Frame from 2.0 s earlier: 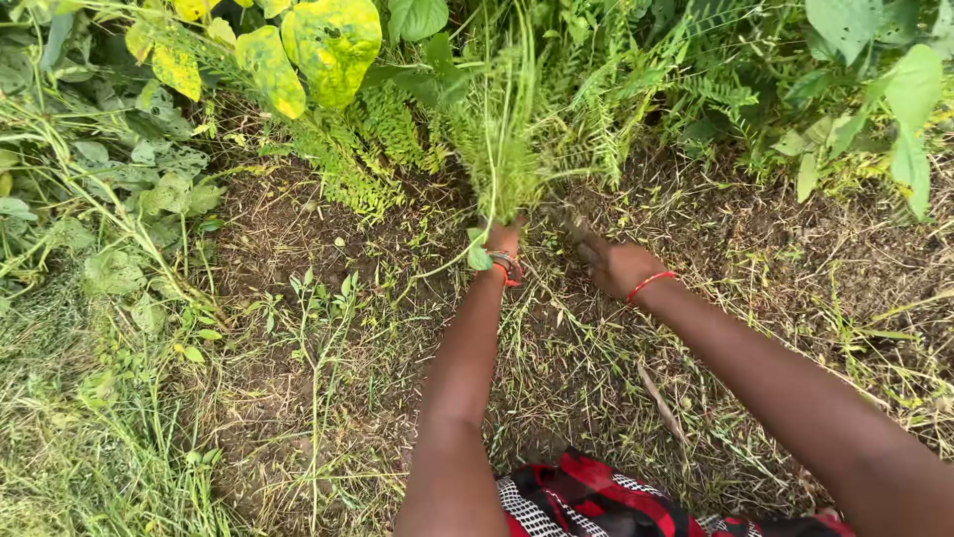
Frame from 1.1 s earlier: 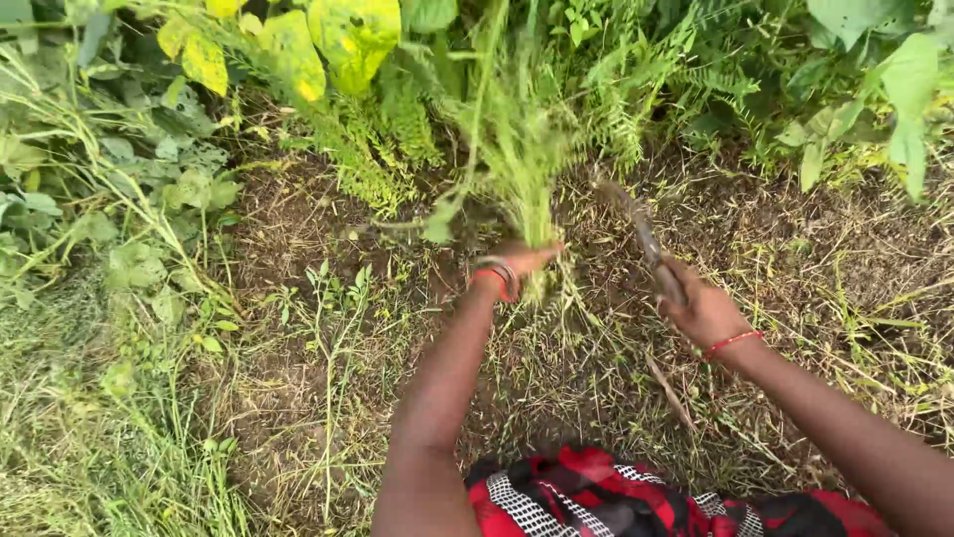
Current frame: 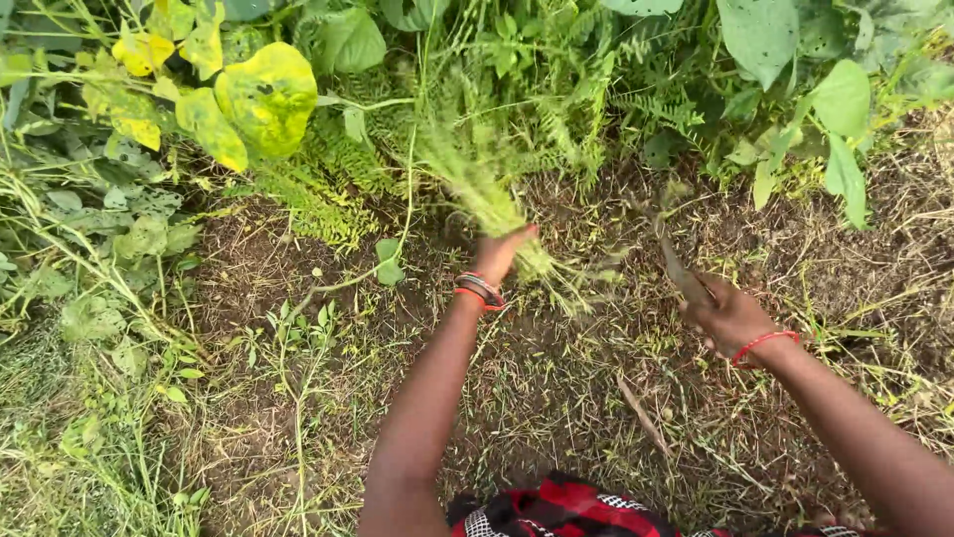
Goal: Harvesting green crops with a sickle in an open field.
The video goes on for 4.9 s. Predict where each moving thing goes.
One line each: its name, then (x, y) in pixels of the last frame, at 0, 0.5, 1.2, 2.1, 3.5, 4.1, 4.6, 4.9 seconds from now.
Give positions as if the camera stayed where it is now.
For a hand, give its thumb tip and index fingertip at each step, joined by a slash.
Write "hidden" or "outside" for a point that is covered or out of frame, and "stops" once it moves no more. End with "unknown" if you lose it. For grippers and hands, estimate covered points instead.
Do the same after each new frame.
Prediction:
sickle: (671, 257) (586, 245) (578, 218) (571, 239) (481, 253) (654, 284) (815, 288) (802, 262)
bunch of green crop stems: (489, 201) (550, 137) (454, 148) (446, 154) (472, 159) (467, 195) (545, 240) (511, 154)
left hand: (530, 224)/(518, 202) (572, 176)/(549, 193) (478, 193)/(459, 198) (462, 194)/(452, 202) (459, 211)/(453, 211) (507, 241)/(485, 246) (595, 296)/(600, 275) (583, 192)/(550, 184)
right hand: (681, 312)/(692, 277) (608, 293)/(597, 238) (587, 266)/(598, 222) (584, 283)/(586, 257) (490, 277)/(482, 240) (719, 336)/(698, 294) (880, 343)/(843, 295) (883, 272)/(804, 255)

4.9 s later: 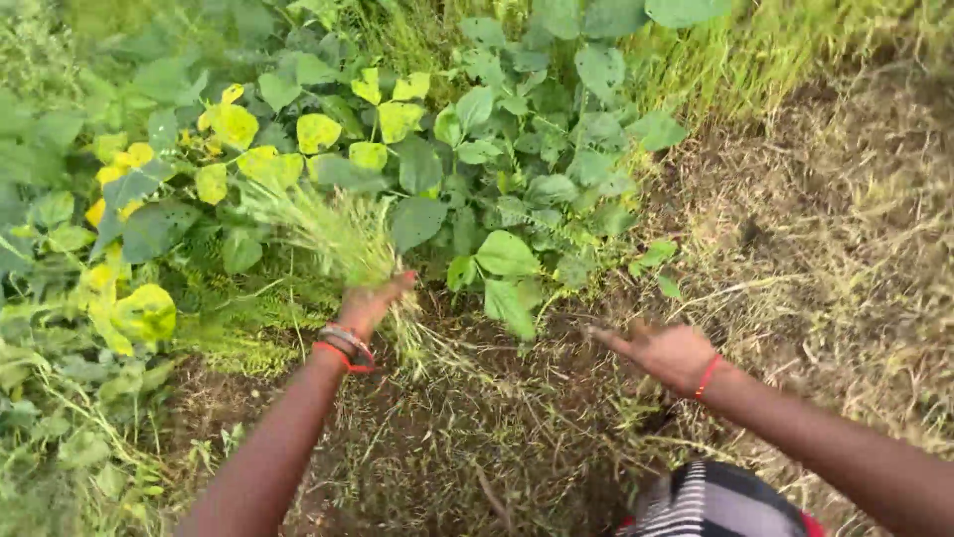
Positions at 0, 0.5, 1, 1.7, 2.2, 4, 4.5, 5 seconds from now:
sickle: (589, 330) (732, 179) (683, 200) hidden hidden hidden hidden hidden
bunch of green crop stems: (355, 251) (381, 186) (472, 159) (300, 186) (334, 114) (388, 82) (735, 193) (486, 36)
broad-leaved bean vine: (514, 194) (720, 138) (715, 114) (690, 61) (811, 80) hidden outside outside
left hand: (413, 278)/(403, 269) (438, 228)/(431, 223) (504, 205)/(500, 207) (347, 181)/(361, 194) (383, 101)/(396, 107) (433, 54)/(450, 48) (675, 228)/(684, 226) (520, 75)/(523, 75)
right hand: (649, 337)/(591, 324) (795, 234)/(762, 200) (766, 263)/(718, 211) (644, 173)/(609, 153) (748, 189)/(699, 162) unknown

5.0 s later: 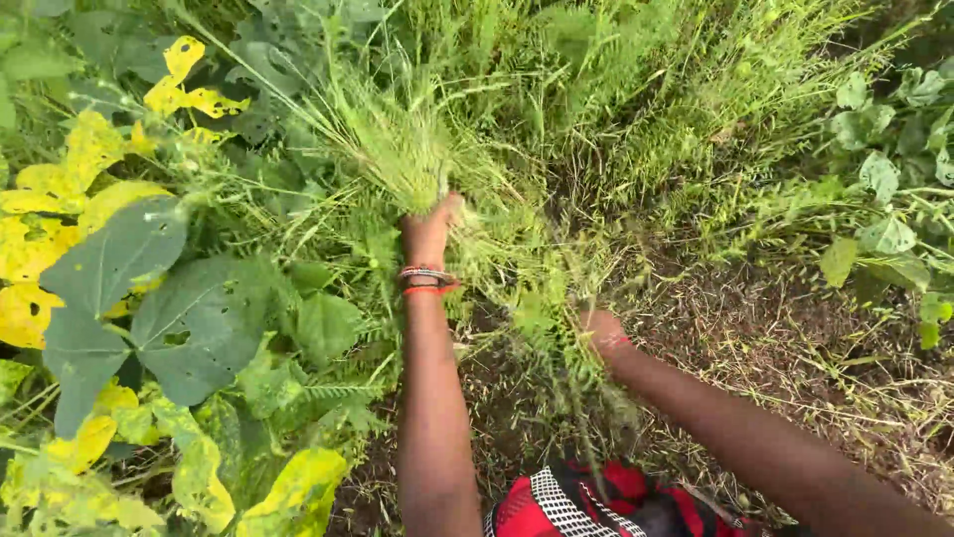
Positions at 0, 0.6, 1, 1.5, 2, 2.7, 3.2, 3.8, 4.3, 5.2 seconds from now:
sickle: hidden outside (721, 396) (716, 342) (698, 347) (682, 327) (656, 315) (686, 313) (634, 328) (632, 287)
bunch of green crop stems: (410, 167) (598, 246) (606, 200) (669, 218) (695, 216) (593, 239) (648, 202) (563, 239) (616, 239) (607, 187)
left hand: (459, 199)/(454, 196) (563, 282)/(561, 294) (631, 276)/(639, 281) (698, 271)/(708, 281) (700, 281)/(691, 276) (625, 288)/(613, 279) (629, 268)/(611, 268) (577, 311)/(577, 296) (616, 288)/(602, 293) (613, 244)/(583, 238)
right hand: (581, 324)/(587, 327) outside (716, 463)/(726, 436) (708, 366)/(725, 360) (703, 391)/(709, 365) (680, 357)/(688, 340) (665, 378)/(671, 347) (686, 364)/(699, 342) (633, 363)/(634, 329) (629, 316)/(641, 300)

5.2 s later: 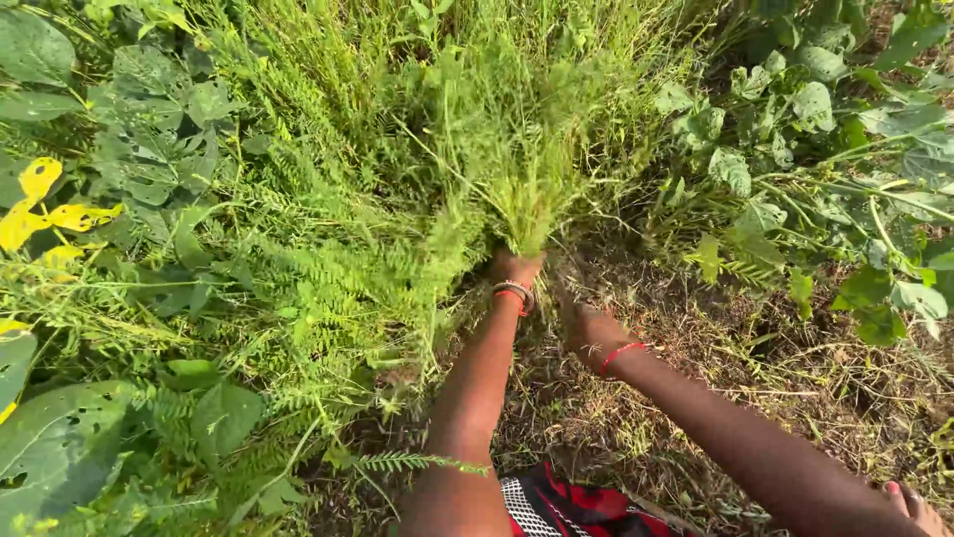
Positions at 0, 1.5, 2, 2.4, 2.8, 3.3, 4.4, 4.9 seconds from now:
sickle: (563, 295) (517, 332) (562, 308) (516, 311) (532, 383) (496, 294) (522, 336) (527, 328)
bunch of green crop stems: (525, 194) (476, 231) (430, 219) (466, 203) (434, 203) (416, 233) (405, 225) (385, 286)
left hand: (540, 250)/(510, 248) (492, 289)/(476, 312) (449, 273)/(444, 289) (484, 251)/(468, 269) (459, 270)/(455, 274) (448, 279)/(443, 303) (451, 280)/(438, 292) (421, 334)/(397, 342)
right hand: (566, 326)/(574, 306) (528, 362)/(518, 333) (573, 357)/(584, 340) (520, 335)/(518, 307) (550, 417)/(548, 382) (513, 329)/(499, 296) (546, 377)/(545, 345) (559, 375)/(552, 345)

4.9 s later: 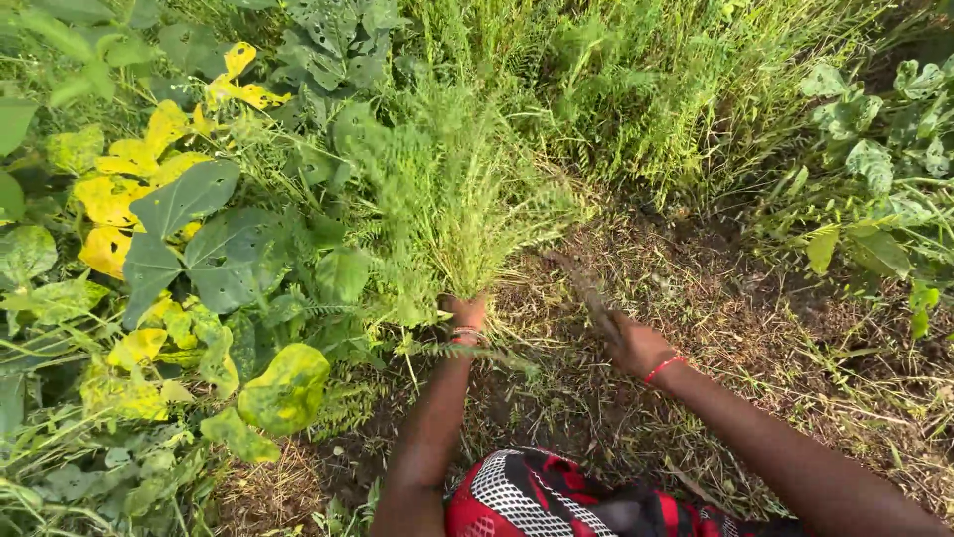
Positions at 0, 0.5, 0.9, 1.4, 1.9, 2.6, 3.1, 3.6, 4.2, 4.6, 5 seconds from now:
sickle: (587, 295) (534, 299) (564, 306) (510, 309) (512, 304) (535, 302) (499, 276) (563, 275) (502, 265) (514, 248) (464, 273)
bunch of green crop stems: (470, 236) (491, 214) (440, 241) (466, 232) (519, 216) (438, 200) (483, 203) (441, 189) (483, 194) (432, 201) (444, 214)
left hand: (489, 287)/(466, 289) (514, 256)/(494, 258) (452, 290)/(447, 302) (480, 274)/(470, 295) (508, 271)/(496, 277) (452, 257)/(426, 272) (476, 260)/(471, 267) (459, 249)/(461, 236) (484, 249)/(483, 260) (441, 250)/(442, 275) (450, 262)/(434, 277)
right hand: (606, 344)/(607, 318) (548, 328)/(546, 305) (584, 370)/(584, 326) (523, 347)/(523, 309) (516, 329)/(512, 297) (553, 361)/(556, 322) (506, 301)/(507, 274) (571, 324)/(576, 289) (508, 286)/(507, 260) (523, 281)/(522, 251) (468, 285)/(470, 277)

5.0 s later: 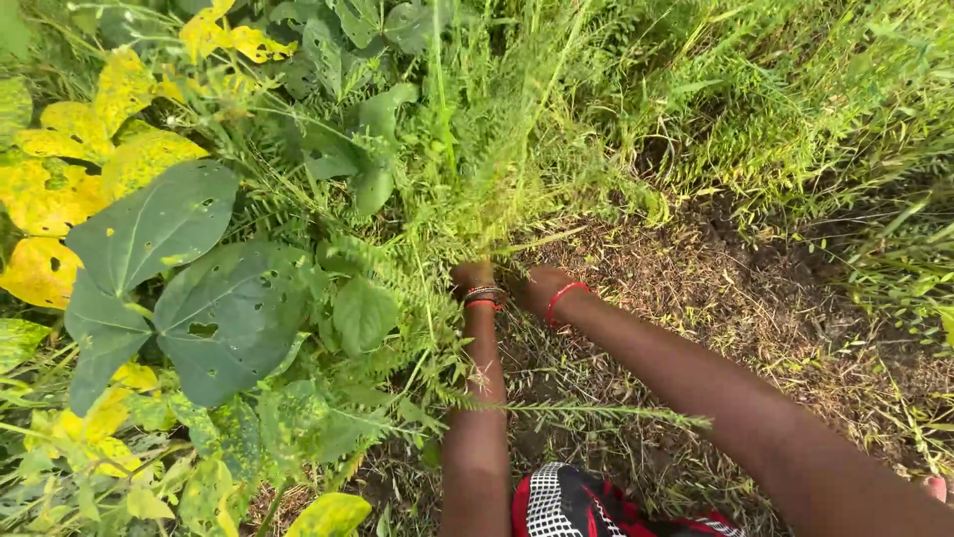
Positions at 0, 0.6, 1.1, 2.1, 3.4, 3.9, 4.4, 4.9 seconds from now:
sickle: (514, 277) (677, 236) (600, 239) hidden hidden hidden (711, 314) (652, 315)
bunch of green crop stems: (484, 194) (523, 129) (605, 128) (548, 135) (567, 470) outside outside outside
left hand: (488, 252)/(469, 268) (562, 185)/(560, 181) (601, 194)/(586, 201) (508, 207)/(507, 210) (506, 411)/(489, 418) outside outside outside
right hand: (520, 294)/(521, 282) (678, 296)/(688, 253) (602, 263)/(604, 247) (555, 261)/(560, 247) unknown

